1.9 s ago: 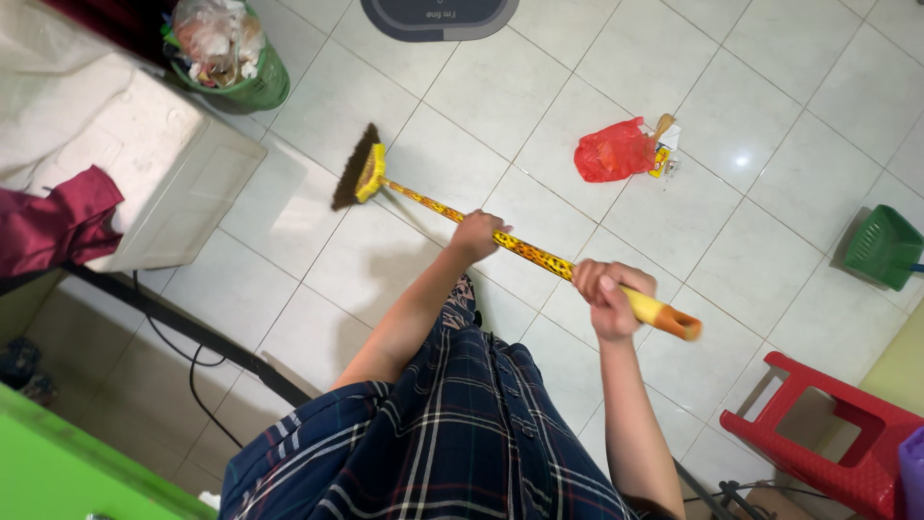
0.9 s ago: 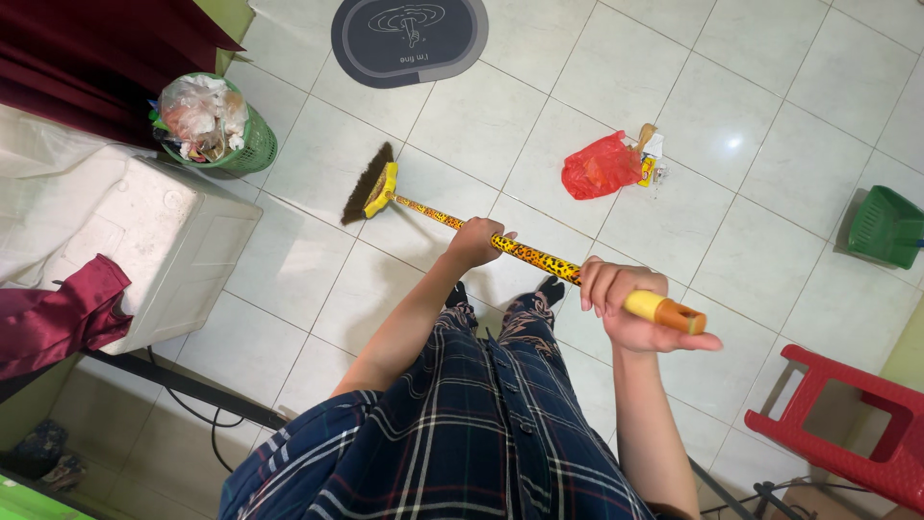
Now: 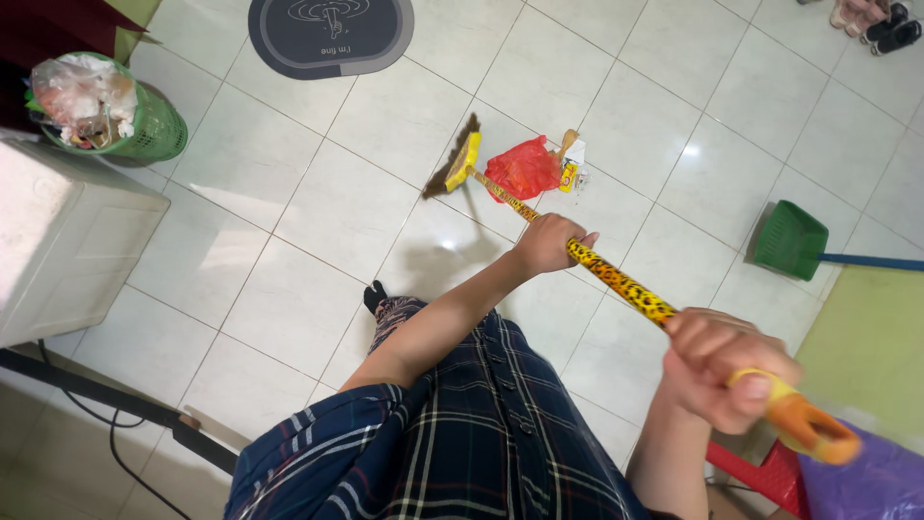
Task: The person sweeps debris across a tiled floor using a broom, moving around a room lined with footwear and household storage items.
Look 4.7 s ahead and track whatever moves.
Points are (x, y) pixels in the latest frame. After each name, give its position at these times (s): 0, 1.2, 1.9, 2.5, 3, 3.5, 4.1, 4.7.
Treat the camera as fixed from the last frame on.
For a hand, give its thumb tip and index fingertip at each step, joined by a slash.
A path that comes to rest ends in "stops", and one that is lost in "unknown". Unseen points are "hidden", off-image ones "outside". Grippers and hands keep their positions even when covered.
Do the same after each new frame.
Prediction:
yellow leopard-print broom: (534, 218) (425, 134) (348, 75) (330, 37) outside outside outside outside
left hand: (596, 239)/(570, 253) (496, 162)/(487, 165) (431, 123)/(423, 126) (403, 86)/(401, 91) (378, 10)/(371, 12) outside outside outside
right hand: (765, 383)/(718, 378) (625, 197)/(620, 221) (424, 82)/(431, 121) (452, 37)/(452, 70) outside outside outside outside

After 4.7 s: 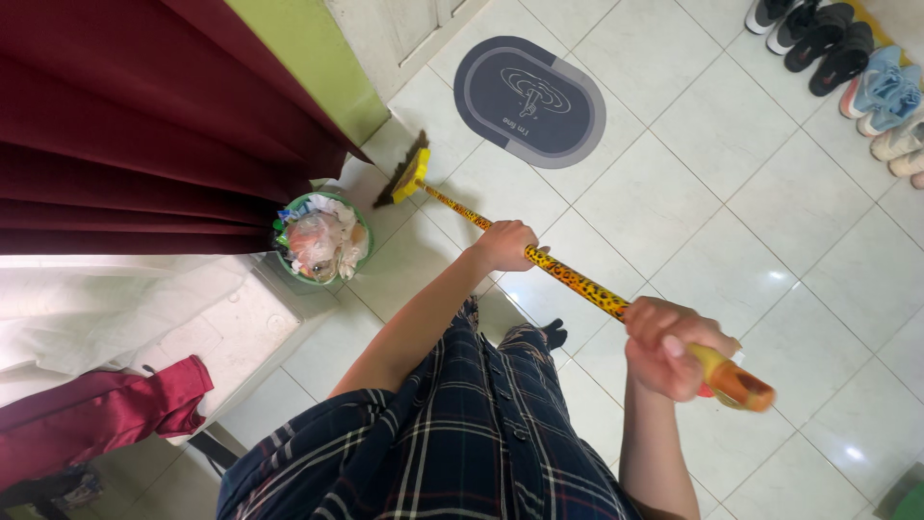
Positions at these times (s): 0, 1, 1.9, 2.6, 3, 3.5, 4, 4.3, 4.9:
yellow leopard-print broom: (491, 227) (516, 221) (575, 281) (494, 239) (554, 276) (706, 369) (662, 354) (762, 420) (695, 382)
left hand: (544, 253)/(524, 259) (543, 248)/(528, 247) (597, 294)/(575, 289) (519, 254)/(510, 253) (571, 298)/(565, 297) (730, 406)/(706, 400) (654, 364)/(645, 361) (745, 443)/(723, 433) (679, 398)/(664, 392)
right hand: (665, 338)/(660, 347) (649, 336)/(643, 351) (717, 408)/(710, 420) (636, 338)/(628, 353) (720, 413)/(712, 428) outside outside outside outside

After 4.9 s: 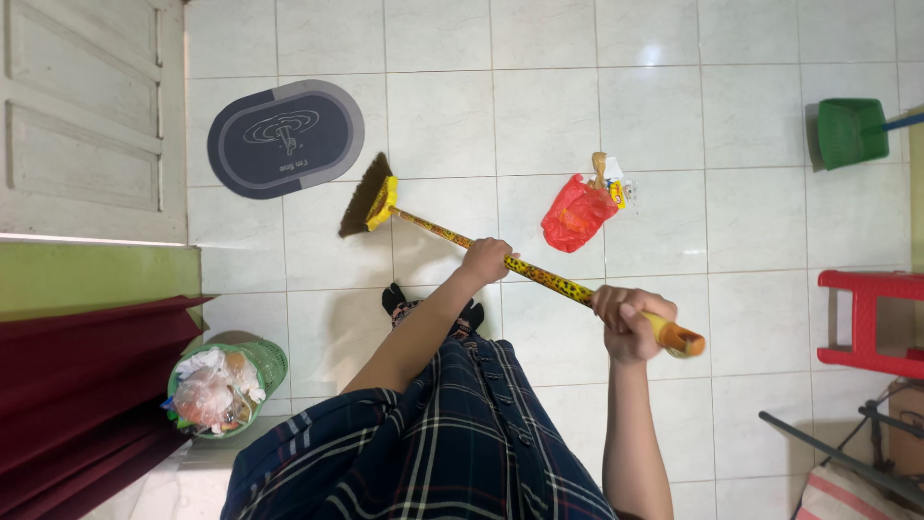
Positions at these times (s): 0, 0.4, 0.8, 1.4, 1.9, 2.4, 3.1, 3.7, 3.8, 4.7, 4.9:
yellow leopard-print broom: (472, 246) (549, 241) (484, 217) (416, 187) (283, 139) (249, 80) outside outside outside outside outside
left hand: (516, 256)/(506, 262) (594, 267)/(573, 271) (537, 235)/(532, 235) (496, 198)/(484, 209) (366, 149)/(355, 158) (351, 91)/(332, 117) (353, 26)/(342, 48) outside/(391, 19) (392, 4)/(381, 22) (388, 18)/(389, 24) (389, 37)/(379, 48)
right hand: (634, 309)/(638, 329) (705, 374)/(704, 396) (712, 296)/(711, 315) (625, 223)/(637, 240) (368, 137)/(390, 155) (365, 33)/(391, 63) outside outside outside outside outside

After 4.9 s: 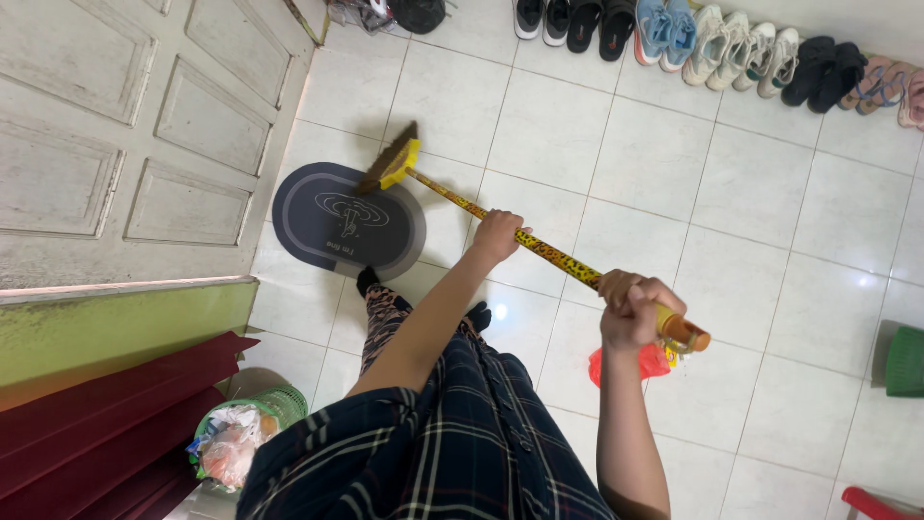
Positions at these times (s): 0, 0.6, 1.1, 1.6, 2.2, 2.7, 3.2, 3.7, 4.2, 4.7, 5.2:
yellow leopard-print broom: (485, 217) (520, 221) (504, 231) (452, 203) (479, 204) (383, 137) (425, 164) (451, 199) (624, 323) (602, 304) (635, 363)
left hand: (529, 229)/(515, 235) (575, 234)/(558, 245) (550, 248)/(542, 247) (503, 208)/(485, 219) (559, 237)/(525, 251) (445, 171)/(427, 174) (493, 211)/(462, 221) (493, 234)/(473, 237) (648, 360)/(626, 358) (624, 330)/(602, 329) (621, 390)/(630, 391)
right hand: (636, 289)/(637, 313) (729, 346)/(725, 362) (676, 304)/(678, 330) (628, 273)/(633, 291) (667, 316)/(665, 337) (482, 196)/(490, 219) (557, 290)/(557, 307) (552, 296)/(551, 318) outside (772, 516)/outside outside

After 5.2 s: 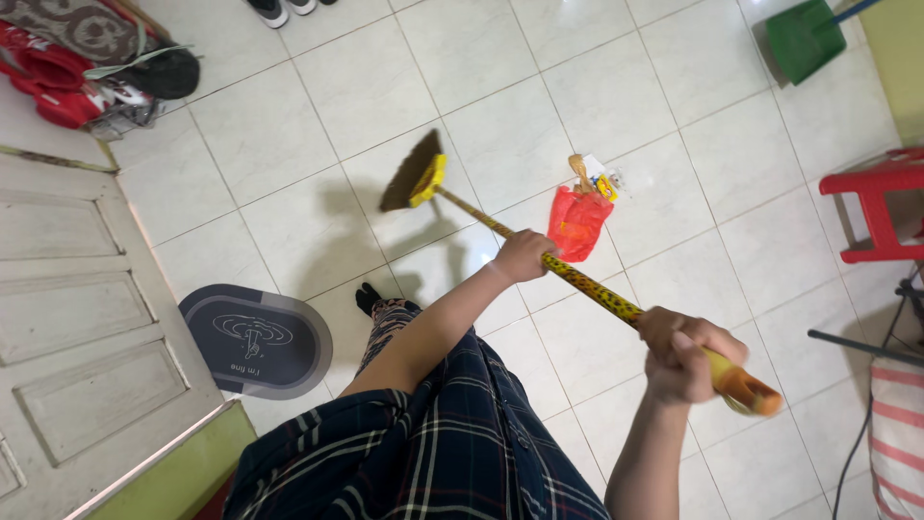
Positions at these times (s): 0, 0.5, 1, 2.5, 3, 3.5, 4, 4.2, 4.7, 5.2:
yellow leopard-print broom: (513, 237) (495, 218) (362, 230) (83, 162) outside (25, 38) outside outside (64, 17) outside
left hand: (546, 263)/(554, 258) (553, 248)/(545, 240) (441, 241)/(427, 233) (199, 159)/(184, 154) (125, 78)/(112, 72) (157, 62)/(150, 54) (120, 82)/(119, 76) (127, 84)/(128, 75) (183, 83)/(181, 67) (165, 11)/outside
right hand: (683, 339)/(685, 362) (755, 364)/(745, 375) (498, 280)/(516, 291) (112, 90)/(148, 102) outside outside outside outside (47, 34)/(69, 63) outside

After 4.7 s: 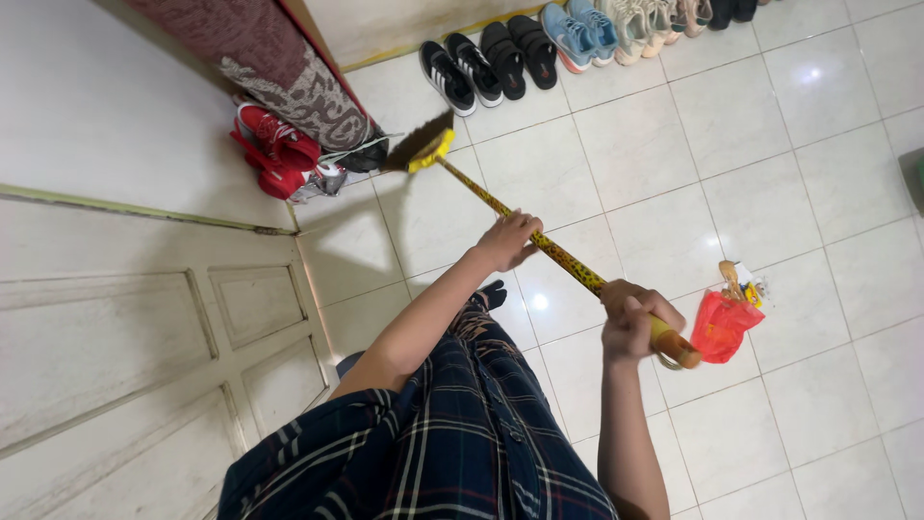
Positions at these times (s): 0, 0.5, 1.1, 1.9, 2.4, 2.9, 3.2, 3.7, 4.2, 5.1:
yellow leopard-print broom: (508, 215) (526, 155) (513, 111) (405, 59) (426, 71) (437, 113) (480, 163) (521, 205) (540, 240) (526, 253)
left hand: (541, 250)/(539, 235) (559, 199)/(556, 182) (543, 169)/(544, 152) (441, 126)/(441, 120) (465, 144)/(465, 145) (458, 175)/(455, 170) (493, 218)/(489, 217) (542, 251)/(542, 250) (579, 283)/(551, 284) (560, 297)/(533, 294)
right hand: (636, 304)/(642, 326) (703, 251)/(705, 270) (684, 201)/(681, 224) (505, 129)/(504, 156) (533, 131)/(528, 163) (512, 172)/(509, 202) (573, 244)/(570, 276) (659, 344)/(652, 361) (708, 407)/(701, 423) (617, 451)/(609, 468)

